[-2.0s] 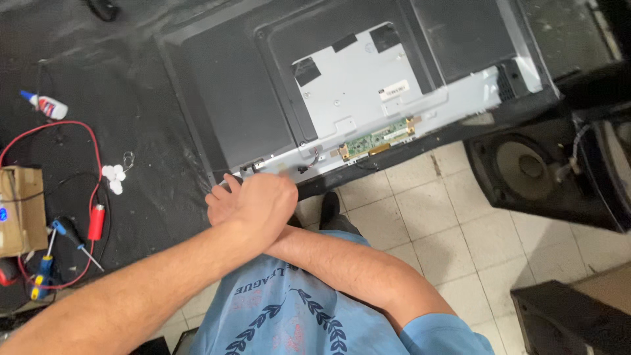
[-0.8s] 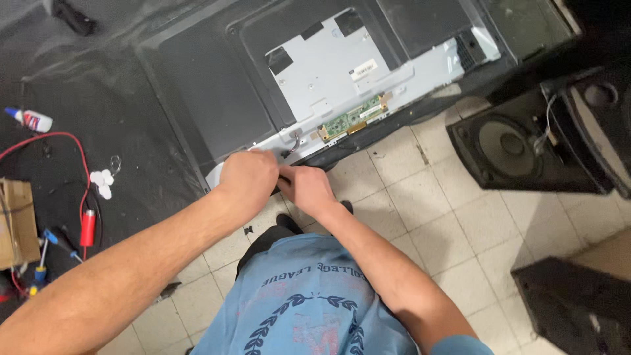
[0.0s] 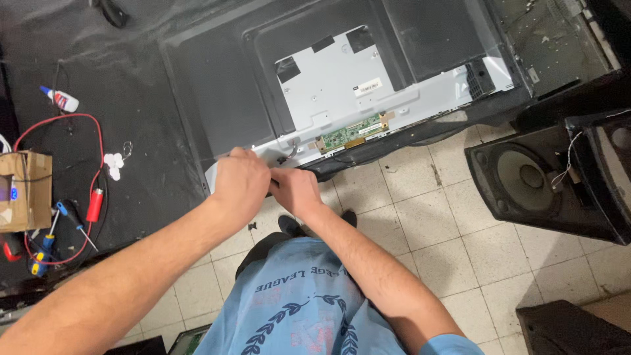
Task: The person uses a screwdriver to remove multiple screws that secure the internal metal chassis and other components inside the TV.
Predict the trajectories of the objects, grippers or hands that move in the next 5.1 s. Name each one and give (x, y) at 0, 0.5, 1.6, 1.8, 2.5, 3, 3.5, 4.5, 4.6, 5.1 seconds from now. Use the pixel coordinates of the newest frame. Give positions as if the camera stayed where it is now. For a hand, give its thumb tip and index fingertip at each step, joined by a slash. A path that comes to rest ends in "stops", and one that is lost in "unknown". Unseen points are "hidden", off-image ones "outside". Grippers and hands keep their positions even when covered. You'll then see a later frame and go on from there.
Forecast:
blue screwdriver with yellow cap: hidden (263, 177) (333, 157) (333, 154) (331, 147) (330, 141) (322, 146) hidden hidden (322, 143)
left hand: (253, 176)/(250, 178) (240, 172)/(239, 180) (316, 148)/(313, 153) (315, 146)/(312, 150) (328, 160)/(323, 145) (339, 152)/(321, 148) (333, 155)/(326, 167) (329, 157)/(321, 169) (325, 153)/(317, 171) (322, 157)/(318, 162)
right hand: (270, 175)/(279, 187) (269, 178)/(268, 178) (333, 167)/(338, 159) (332, 159)/(332, 154) (337, 161)/(334, 173) (351, 135)/(350, 137) (327, 154)/(331, 147) (299, 146)/(337, 138) (300, 141)/(336, 145) (307, 158)/(314, 140)

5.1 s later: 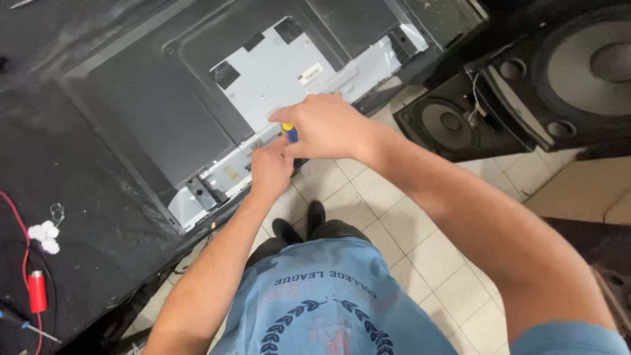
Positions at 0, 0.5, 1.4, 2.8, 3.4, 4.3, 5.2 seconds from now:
blue screwdriver with yellow cap: (291, 133) (288, 125) (261, 151) (321, 90) (332, 93) (349, 96) (337, 110)
left hand: (291, 148)/(288, 155) (293, 144)/(289, 158) (291, 146)/(284, 154) (337, 92)/(324, 87) (345, 93)/(332, 88) (349, 112)/(342, 104) (337, 120)/(329, 131)
right hand: (288, 148)/(287, 130) (278, 131)/(275, 124) (295, 99)/(287, 105) (374, 82)/(378, 105) (372, 90)/(376, 111) (347, 92)/(349, 81) (351, 98)/(356, 96)

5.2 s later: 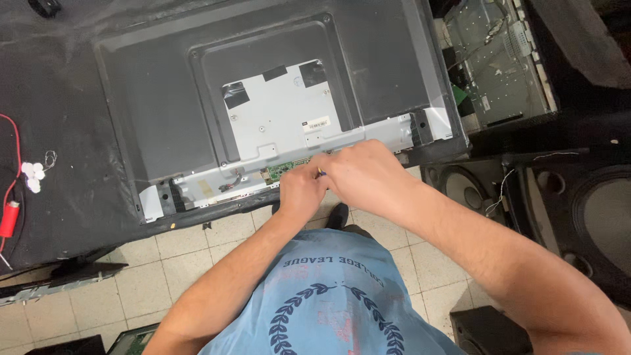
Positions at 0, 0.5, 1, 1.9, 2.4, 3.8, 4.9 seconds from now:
blue screwdriver with yellow cap: (320, 172) (324, 169) (325, 165) (326, 168) (331, 157) hidden hidden
left hand: (326, 175)/(313, 182) (327, 172)/(319, 180) (321, 168)/(314, 182) (328, 171)/(316, 186) (325, 170)/(316, 181) (326, 170)/(326, 179) (392, 140)/(391, 141)
right hand: (325, 176)/(333, 174) (342, 166)/(347, 174) (325, 172)/(347, 175) (335, 175)/(339, 176) (319, 171)/(331, 153) (344, 171)/(352, 187) (344, 174)/(354, 194)

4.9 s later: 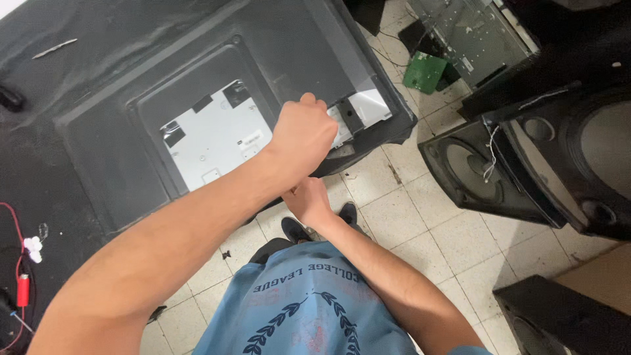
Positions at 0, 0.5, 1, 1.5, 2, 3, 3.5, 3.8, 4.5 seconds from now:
left hand: (314, 138)/(312, 140) (321, 139)/(317, 141) (320, 139)/(316, 140) (317, 122)/(314, 122) (340, 148)/(341, 147) (348, 141)/(343, 143) (330, 152)/(329, 155) (338, 149)/(337, 154) (336, 155)/(339, 153)
right hand: (287, 182)/(300, 199) (326, 175)/(323, 173) (330, 171)/(330, 171) (324, 175)/(323, 176) (333, 174)/(332, 171) (344, 159)/(345, 166) (349, 158)/(346, 165) (344, 164)/(349, 168) (348, 172)/(353, 167)

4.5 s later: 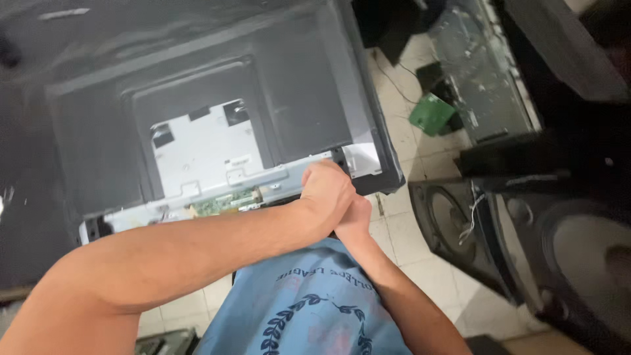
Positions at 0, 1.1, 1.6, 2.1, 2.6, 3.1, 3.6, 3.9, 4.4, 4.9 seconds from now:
left hand: (317, 200)/(321, 199) (312, 202)/(318, 200) (386, 163)/(386, 175) (386, 163)/(384, 173) (390, 166)/(388, 175) (394, 181)/(392, 190) (396, 182)/(393, 186) (389, 181)/(388, 185) (394, 180)/(392, 180) (396, 183)/(395, 187)
right hand: (328, 212)/(334, 207) (332, 200)/(338, 212) (344, 199)/(344, 201) (413, 206)/(406, 209) (416, 189)/(413, 194) (385, 186)/(393, 193) (387, 190)/(394, 197) (400, 204)/(406, 210) stops

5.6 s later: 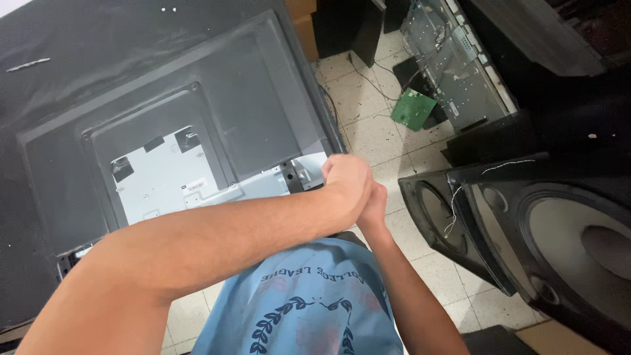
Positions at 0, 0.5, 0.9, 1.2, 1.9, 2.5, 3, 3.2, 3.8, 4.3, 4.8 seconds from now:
left hand: (341, 199)/(343, 193) (353, 190)/(352, 188) (346, 193)/(350, 186) (356, 192)/(354, 190) (326, 129)/(323, 133) (291, 104)/(308, 112) (294, 102)/(308, 110) (297, 103)/(311, 111) (322, 113)/(317, 119) (327, 116)/(325, 122) (330, 120)/(328, 128)
right hand: (368, 212)/(371, 216) (371, 210)/(373, 214) (370, 211)/(371, 214) (354, 192)/(354, 195) (344, 179)/(343, 177) (362, 168)/(359, 171) (362, 169)/(360, 170) (362, 168)/(359, 170) (357, 132)/(357, 135) (334, 130)/(334, 140) (334, 130)/(334, 138)

